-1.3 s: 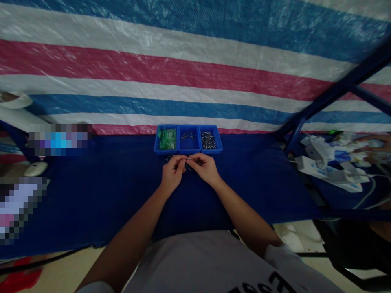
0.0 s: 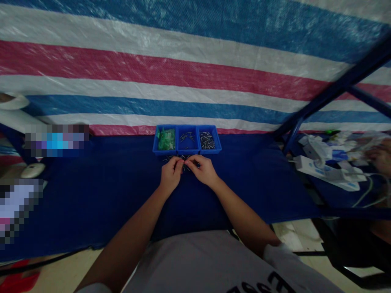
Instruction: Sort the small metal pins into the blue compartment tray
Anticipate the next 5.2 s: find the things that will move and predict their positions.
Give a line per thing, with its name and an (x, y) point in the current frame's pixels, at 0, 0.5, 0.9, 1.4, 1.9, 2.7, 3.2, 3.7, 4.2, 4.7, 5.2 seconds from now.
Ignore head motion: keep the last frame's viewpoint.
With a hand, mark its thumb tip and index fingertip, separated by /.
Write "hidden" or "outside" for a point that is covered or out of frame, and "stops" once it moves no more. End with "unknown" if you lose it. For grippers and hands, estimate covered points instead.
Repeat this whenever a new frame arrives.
small metal pin: (185, 160) (198, 150) (202, 146) hidden hidden hidden hidden hidden hidden hidden hidden
small metal pin: hidden hidden hidden hidden hidden hidden hidden (196, 163) (190, 156) (188, 160) (188, 159)
left hand: (182, 160)/(183, 164) (181, 159)/(183, 160) (182, 160)/(183, 160) (183, 160)/(184, 161) (177, 158)/(178, 159) (158, 154)/(160, 156) (164, 155)/(165, 158) (169, 156)/(171, 159) (177, 160)/(178, 160) (185, 164)/(186, 161) (186, 164)/(187, 161)
right hand: (186, 162)/(185, 164) (198, 149)/(197, 158) (201, 146)/(201, 158) (194, 153)/(191, 153) (190, 167)/(186, 164) (204, 170)/(206, 169) (199, 169)/(199, 170) (198, 165)/(198, 165) (191, 160)/(188, 154) (189, 158)/(193, 157) (189, 159)/(192, 158)

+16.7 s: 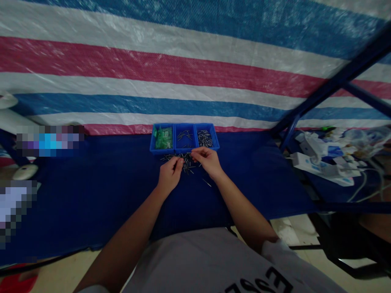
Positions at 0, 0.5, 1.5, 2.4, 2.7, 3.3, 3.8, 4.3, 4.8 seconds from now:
right hand: (191, 153)/(191, 152) (190, 154)/(191, 152) (187, 158)/(187, 156) (187, 158)/(188, 155) (195, 150)/(195, 142) (208, 146)/(206, 143) (200, 175)/(204, 168) (207, 181)/(203, 173) (197, 167)/(194, 168)

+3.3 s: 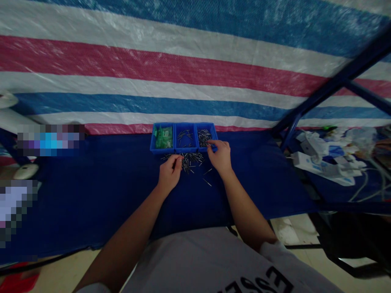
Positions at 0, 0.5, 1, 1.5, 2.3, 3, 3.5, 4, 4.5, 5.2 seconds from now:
small metal pin: hidden hidden hidden (195, 165) (191, 163) (187, 160) (185, 159) stops
right hand: (209, 146)/(206, 143) (200, 174)/(204, 168) (207, 181)/(203, 173) (198, 167)/(195, 168) (194, 164)/(193, 167) (189, 163)/(186, 164) (188, 160)/(186, 160) stops

